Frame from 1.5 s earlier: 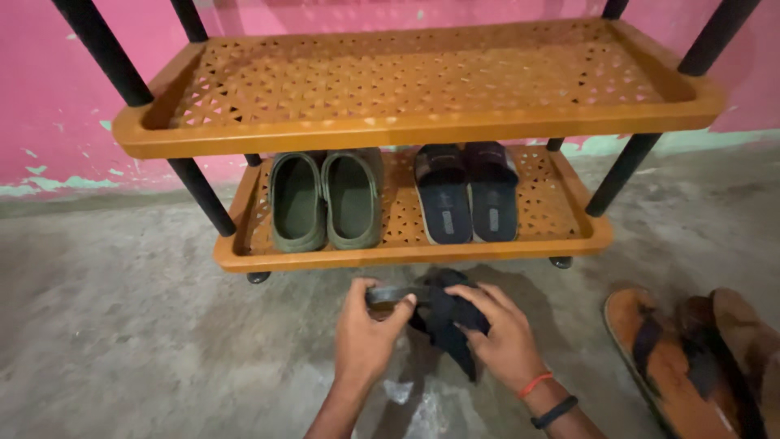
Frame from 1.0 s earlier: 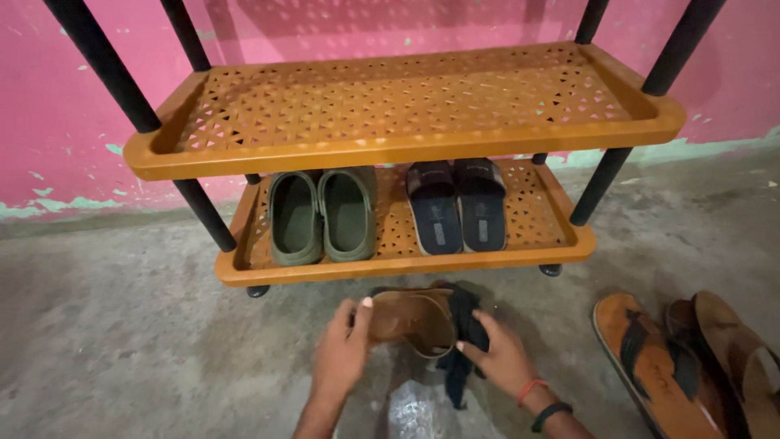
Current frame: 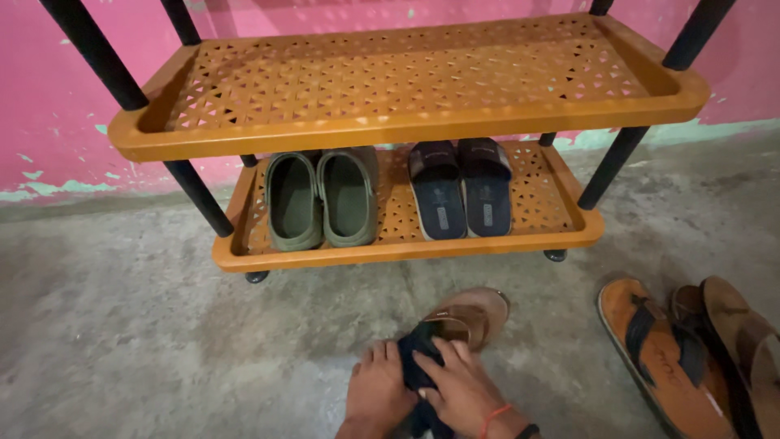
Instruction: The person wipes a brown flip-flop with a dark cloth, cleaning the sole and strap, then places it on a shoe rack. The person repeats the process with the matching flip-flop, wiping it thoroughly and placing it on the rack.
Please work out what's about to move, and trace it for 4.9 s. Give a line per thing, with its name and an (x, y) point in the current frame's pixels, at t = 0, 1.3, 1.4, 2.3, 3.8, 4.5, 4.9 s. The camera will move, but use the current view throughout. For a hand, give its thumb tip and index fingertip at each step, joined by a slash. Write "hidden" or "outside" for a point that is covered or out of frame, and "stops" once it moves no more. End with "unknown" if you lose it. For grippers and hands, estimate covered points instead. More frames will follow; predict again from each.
brown flip-flop: (457, 332) (454, 320) (453, 321) (454, 319) (419, 300) (278, 30) (272, 65)
dark cloth: (422, 366) (457, 351) (452, 342) (455, 362) (467, 337) (312, 87) (304, 99)
left hand: (409, 394)/(391, 349) (475, 409)/(443, 378) (464, 410)/(434, 369) (437, 411)/(440, 332) (418, 353)/(391, 376) (256, 78)/(255, 80) (266, 97)/(257, 94)
right hand: (428, 388)/(417, 350) (448, 333)/(447, 312) (449, 347)/(444, 324) (461, 369)/(453, 340) (487, 357)/(475, 322) (314, 88)/(321, 69) (305, 96)/(314, 85)

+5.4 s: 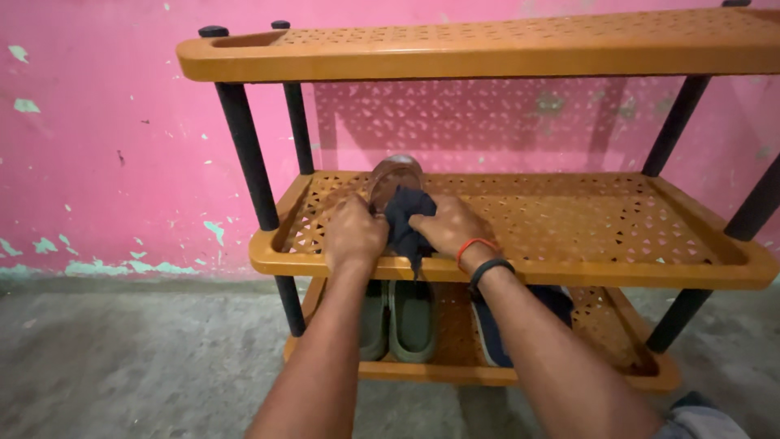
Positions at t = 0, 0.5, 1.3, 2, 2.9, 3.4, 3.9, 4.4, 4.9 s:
brown flip-flop: (394, 201) (396, 201) (397, 202) (418, 217) stops
dark cloth: (409, 223) (411, 223) (442, 210) outside outside outside outside outside outside
brown flip-flop: outside outside outside outside outside (614, 406) outside (530, 419) (554, 413)
left hand: (379, 215)/(365, 212) (381, 217)/(368, 216) (384, 215)/(367, 214) (421, 248)/(393, 222) (390, 417)/(377, 366) outside/(444, 383) outside/(458, 438) outside outside/(487, 421)
right hand: (412, 220)/(416, 210) (415, 223)/(422, 210) (454, 215)/(462, 188) outside outside outside outside outside/(577, 433) outside/(556, 422)

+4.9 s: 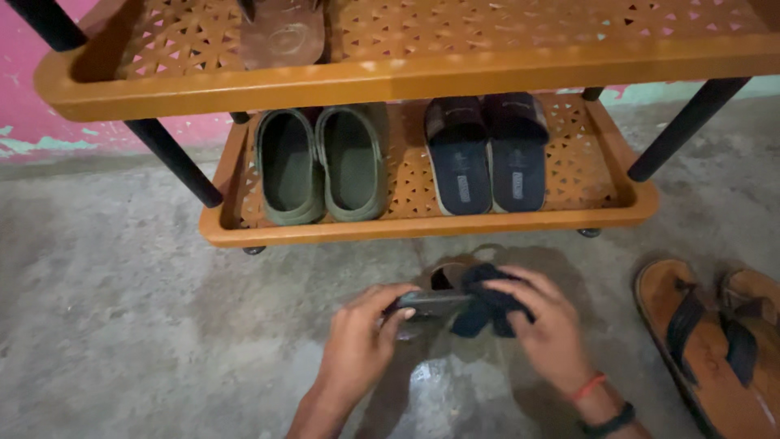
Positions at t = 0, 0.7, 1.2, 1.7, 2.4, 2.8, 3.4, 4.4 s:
dark cloth: (490, 301) (507, 298) (520, 302) (531, 300) (505, 328) (520, 325) (530, 280) (448, 356)
brown flip-flop: (446, 300) (449, 295) (449, 296) (446, 298) (436, 316) (433, 315) (430, 315) (410, 299)
left hand: (408, 314)/(412, 288) (405, 312)/(411, 289) (399, 312)/(406, 291) (384, 311)/(394, 291) (386, 341)/(387, 311) (415, 348)/(400, 295) (418, 332)/(408, 313) (422, 312)/(429, 320)
right hand: (513, 314)/(494, 279) (517, 305)/(520, 267) (527, 312)/(528, 270) (540, 312)/(541, 274) (514, 333)/(512, 304) (529, 324)/(524, 294) (520, 317)/(523, 272) (480, 322)/(483, 328)

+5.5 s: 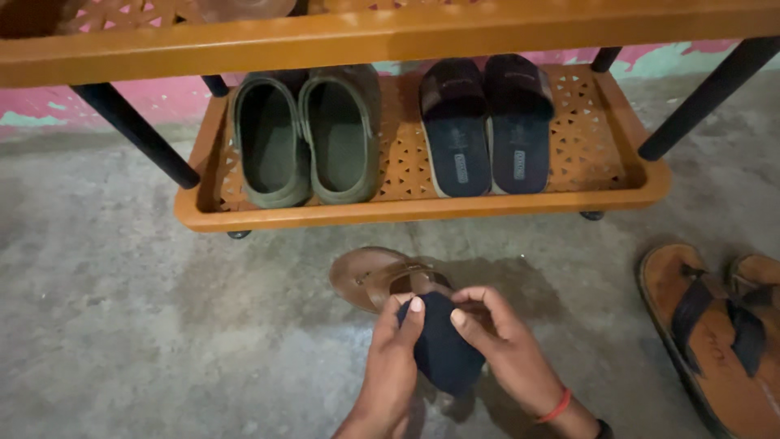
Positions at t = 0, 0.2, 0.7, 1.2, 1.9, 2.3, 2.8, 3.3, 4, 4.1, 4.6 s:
dark cloth: (444, 341) (440, 349) (445, 311) (491, 307) (460, 349) (477, 330) (523, 303) (487, 310) (477, 298) (473, 308) (480, 297)
brown flip-flop: (402, 285) (402, 285) (402, 285) (409, 300) (432, 304) (435, 305) (432, 285) (443, 300) (437, 304) (431, 300) (417, 284)
left hand: (412, 302)/(428, 303) (412, 302)/(432, 295) (453, 349)/(430, 274) (395, 323)/(356, 272) (393, 350)/(396, 273) (382, 359)/(384, 296) (419, 330)/(385, 246) (465, 351)/(433, 254) (465, 349)/(426, 269) (459, 346)/(423, 273) (420, 295)/(386, 270)
right hand: (455, 316)/(444, 302) (458, 317)/(437, 307) (462, 321)/(449, 289) (492, 331)/(478, 295) (473, 354)/(453, 320) (492, 340)/(468, 315) (529, 306)/(517, 282) (490, 328)/(478, 285) (485, 326)/(462, 289) (489, 336)/(464, 300) (491, 325)/(472, 291)

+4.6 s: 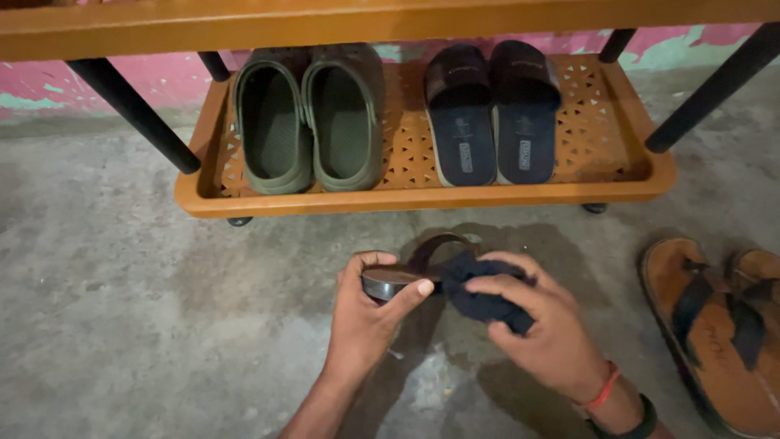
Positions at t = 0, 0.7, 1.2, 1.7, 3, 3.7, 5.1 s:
dark cloth: (487, 290) (499, 310) (530, 272) (534, 267) (469, 294) (542, 262) (465, 348)
brown flip-flop: (424, 276) (452, 293) (434, 272) (439, 274) (458, 273) (461, 269) (447, 291)
left hand: (427, 287)/(392, 262) (423, 369)/(408, 280) (394, 274)/(374, 260) (379, 255)/(385, 273) (420, 291)/(430, 278) (419, 301)/(422, 271) (437, 348)/(436, 298)
right hand: (498, 319)/(479, 284) (507, 319)/(494, 290) (532, 295)/(522, 249) (525, 290)/(524, 251) (492, 319)/(475, 277) (535, 286)/(527, 252) (484, 364)/(459, 339)

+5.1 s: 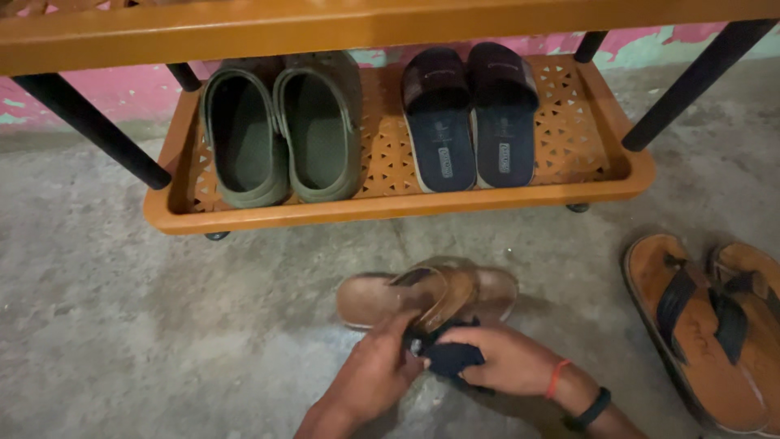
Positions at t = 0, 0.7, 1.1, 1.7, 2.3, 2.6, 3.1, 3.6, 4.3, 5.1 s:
dark cloth: (451, 355) (502, 308) (534, 263) (542, 264) (534, 272) (519, 291) (529, 267) (490, 278) (481, 299) (453, 305)
brown flip-flop: (429, 299) (424, 319) (428, 296) (452, 305) (449, 301) (432, 289) (436, 275) (425, 283) (423, 271) (437, 286)
left hand: (422, 357)/(419, 305) (365, 354)/(362, 296) (361, 325)/(392, 272) (413, 339)/(428, 276) (413, 338)/(420, 270) (427, 328)/(373, 253) (398, 291)/(360, 286) (407, 297)/(397, 301) (400, 300)/(406, 323) (413, 339)/(419, 317)
right hand: (470, 370)/(444, 345) (515, 327)/(495, 296) (529, 268)/(537, 237) (533, 295)/(518, 258) (532, 292)/(527, 253) (519, 303)/(512, 268) (522, 288)/(521, 250) (492, 312)/(478, 269) (484, 321)/(467, 282) (477, 337)/(458, 290)

